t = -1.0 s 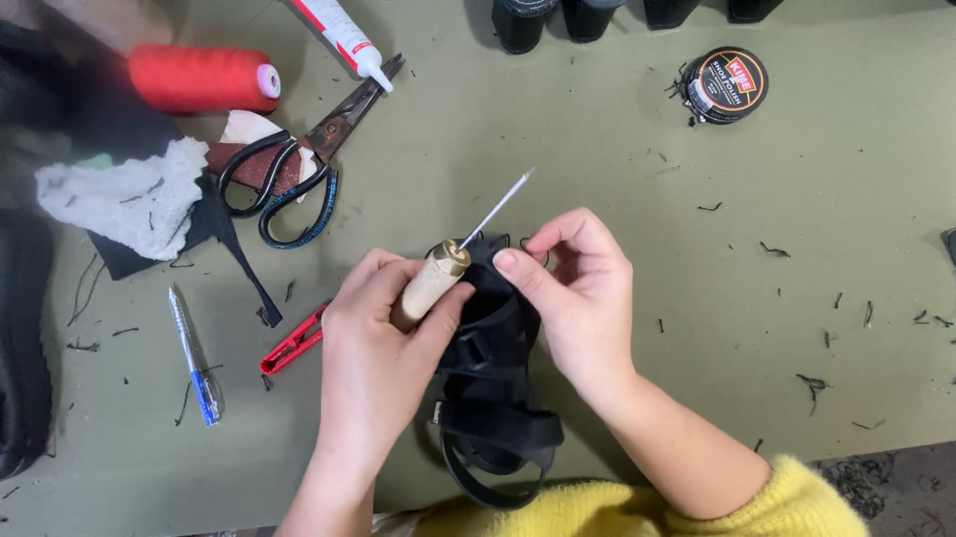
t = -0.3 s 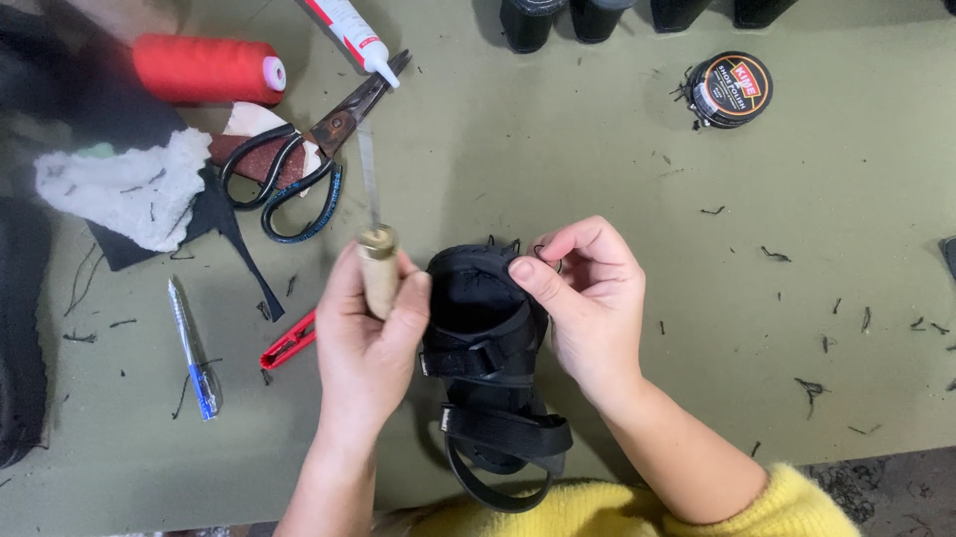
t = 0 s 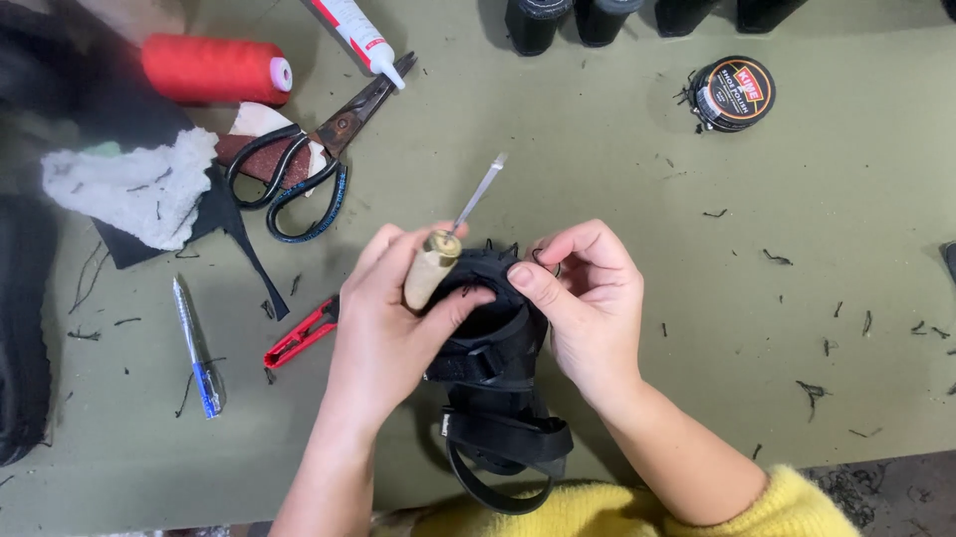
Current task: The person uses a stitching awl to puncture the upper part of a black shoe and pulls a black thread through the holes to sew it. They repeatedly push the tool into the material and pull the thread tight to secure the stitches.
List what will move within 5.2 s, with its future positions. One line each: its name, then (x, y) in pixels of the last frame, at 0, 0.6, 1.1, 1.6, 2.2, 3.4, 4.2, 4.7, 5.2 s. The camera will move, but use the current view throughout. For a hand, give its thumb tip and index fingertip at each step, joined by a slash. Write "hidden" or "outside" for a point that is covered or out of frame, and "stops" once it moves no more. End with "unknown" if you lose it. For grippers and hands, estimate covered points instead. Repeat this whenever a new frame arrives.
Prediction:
wooden-handled stitching awl: (439, 254) (437, 261) (436, 270) (429, 265) (437, 270) (507, 282) (489, 315) (494, 326) (486, 319)
black strapped sandal: (493, 373) (502, 381) (501, 386) (498, 384) (498, 386) (537, 394) (557, 399) (558, 407) (554, 406)
black sewing thread: (544, 260) (520, 253) (505, 242) (542, 237) (557, 266) (576, 265) (653, 216) (736, 198) (621, 254)
left hand: (487, 293)/(458, 229) (473, 280)/(477, 263) (490, 312)/(486, 264) (475, 284)/(472, 255) (478, 286)/(480, 264) (535, 295)/(529, 272) (527, 318)/(517, 295) (531, 325)/(523, 304) (523, 324)/(512, 297)
right hand: (517, 271)/(550, 270) (635, 427)/(621, 425) (545, 276)/(505, 265) (591, 212)/(571, 212) (596, 260)/(571, 168) (690, 173)/(658, 209) (924, 26)/(867, 63) outside outside

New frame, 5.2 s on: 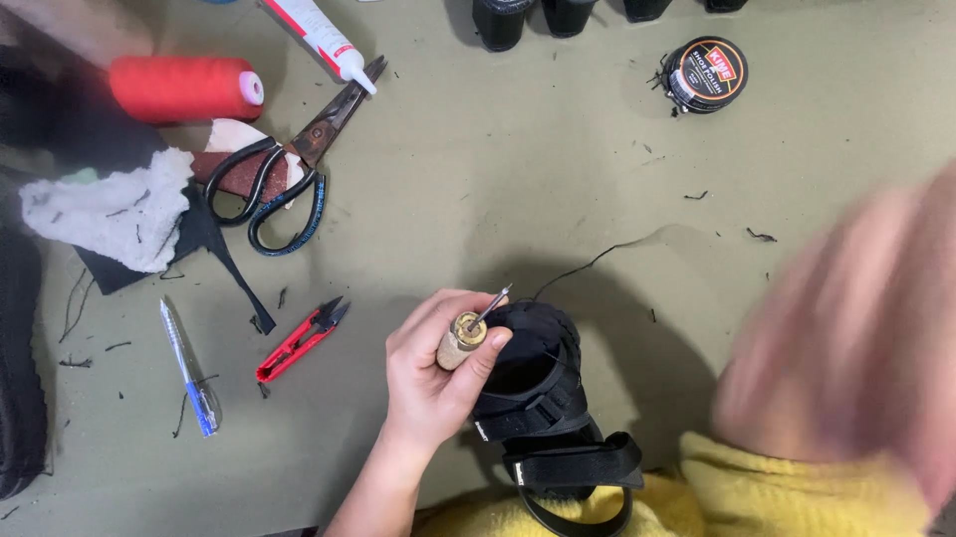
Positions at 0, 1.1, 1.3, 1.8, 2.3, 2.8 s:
wooden-handled stitching awl: (468, 331) (480, 335) (484, 335) (483, 338) (485, 336) (489, 350)
black sewing thread: (597, 257) (547, 316) (543, 335) (541, 302) (534, 316) (542, 300)
left hand: (504, 333)/(492, 307) (513, 337)/(505, 310) (516, 337)/(508, 310) (517, 338)/(506, 313) (510, 335)/(516, 304) (515, 342)/(521, 320)
right hand: outside/(918, 221) (544, 319)/(530, 314) (546, 332)/(537, 328) (552, 280)/(532, 297) (533, 312)/(538, 312) (554, 273)/(551, 279)

